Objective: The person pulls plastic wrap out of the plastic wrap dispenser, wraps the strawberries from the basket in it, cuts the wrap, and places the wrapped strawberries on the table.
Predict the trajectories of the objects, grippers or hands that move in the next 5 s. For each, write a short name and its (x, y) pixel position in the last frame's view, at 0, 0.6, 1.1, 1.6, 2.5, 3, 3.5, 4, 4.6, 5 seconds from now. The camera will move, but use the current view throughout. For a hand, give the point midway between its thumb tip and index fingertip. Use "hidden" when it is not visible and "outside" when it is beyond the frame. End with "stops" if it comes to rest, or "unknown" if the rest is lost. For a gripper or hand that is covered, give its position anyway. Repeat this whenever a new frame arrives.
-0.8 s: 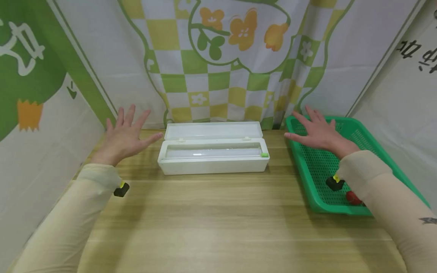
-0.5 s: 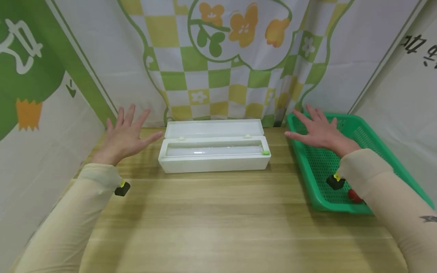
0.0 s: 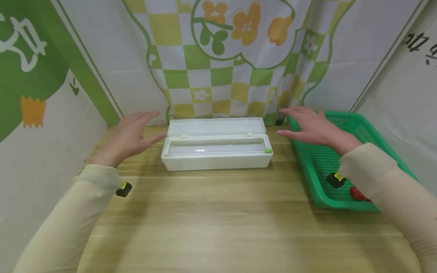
clear plastic wrap sheet: hidden hidden hidden hidden hidden (215, 141) (216, 131) (214, 122) (213, 108) (214, 97)
left hand: (158, 125) (172, 144) (176, 147) (177, 148) (171, 145) (168, 135) (163, 120) (156, 103) (150, 79) (146, 56)
right hand: (272, 123) (250, 142) (246, 143) (247, 145) (251, 141) (252, 131) (253, 120) (257, 101) (261, 77) (266, 57)

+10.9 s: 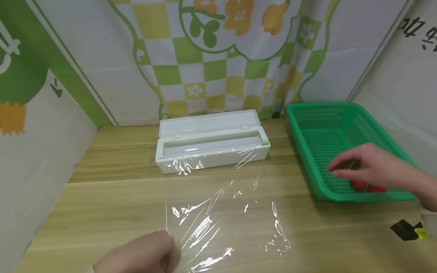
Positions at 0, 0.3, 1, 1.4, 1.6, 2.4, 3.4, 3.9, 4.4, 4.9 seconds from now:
red strawberry: (358, 184) (358, 184) (357, 180) (356, 180) (355, 176) (329, 150) (237, 200) (225, 219) (223, 224) (225, 225)
right hand: (322, 174) (336, 167) (341, 183) (342, 181) (339, 177) (314, 154) (229, 204) (217, 221) (217, 229) (217, 229)

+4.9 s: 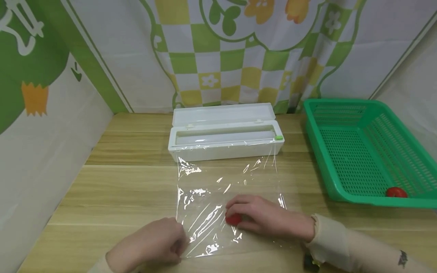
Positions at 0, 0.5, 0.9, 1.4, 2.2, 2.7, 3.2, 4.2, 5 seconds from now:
clear plastic wrap sheet: (230, 195) (230, 195) (230, 194) (229, 191) (229, 187) (229, 187) (229, 184) stops
left hand: (172, 253) (174, 250) (175, 245) (186, 231) (182, 208) (180, 197) (224, 215) (235, 214) (233, 216)
right hand: (225, 221) (226, 219) (224, 219) (224, 218) (226, 215) (227, 211) (226, 204) (251, 207) (268, 208)

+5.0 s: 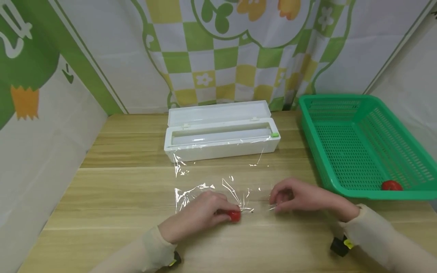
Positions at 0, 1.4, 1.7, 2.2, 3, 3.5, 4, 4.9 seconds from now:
clear plastic wrap sheet: (226, 182) (226, 182) (226, 181) (226, 181) (225, 181) (225, 178) (225, 176) (225, 173)
red strawberry: (234, 215) (232, 213) (233, 212) (232, 210) (232, 209) (229, 204) (228, 202) (227, 198)
left hand: (231, 215) (231, 212) (230, 211) (228, 205) (221, 210) (223, 206) (223, 200) (222, 198)
right hand: (266, 206) (258, 214) (241, 218) (233, 214) (228, 210) (224, 204) (223, 197) (223, 196)

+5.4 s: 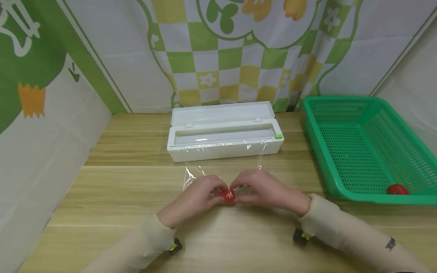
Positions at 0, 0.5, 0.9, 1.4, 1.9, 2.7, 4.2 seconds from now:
red strawberry: (228, 196) (227, 194) (226, 193) (226, 190) (226, 186) (224, 181) (223, 177)
left hand: (222, 195) (220, 193) (221, 194) (221, 190) (219, 185) (218, 180) (218, 176)
right hand: (226, 195) (222, 194) (223, 191) (225, 187) (224, 185) (225, 179) (246, 156)

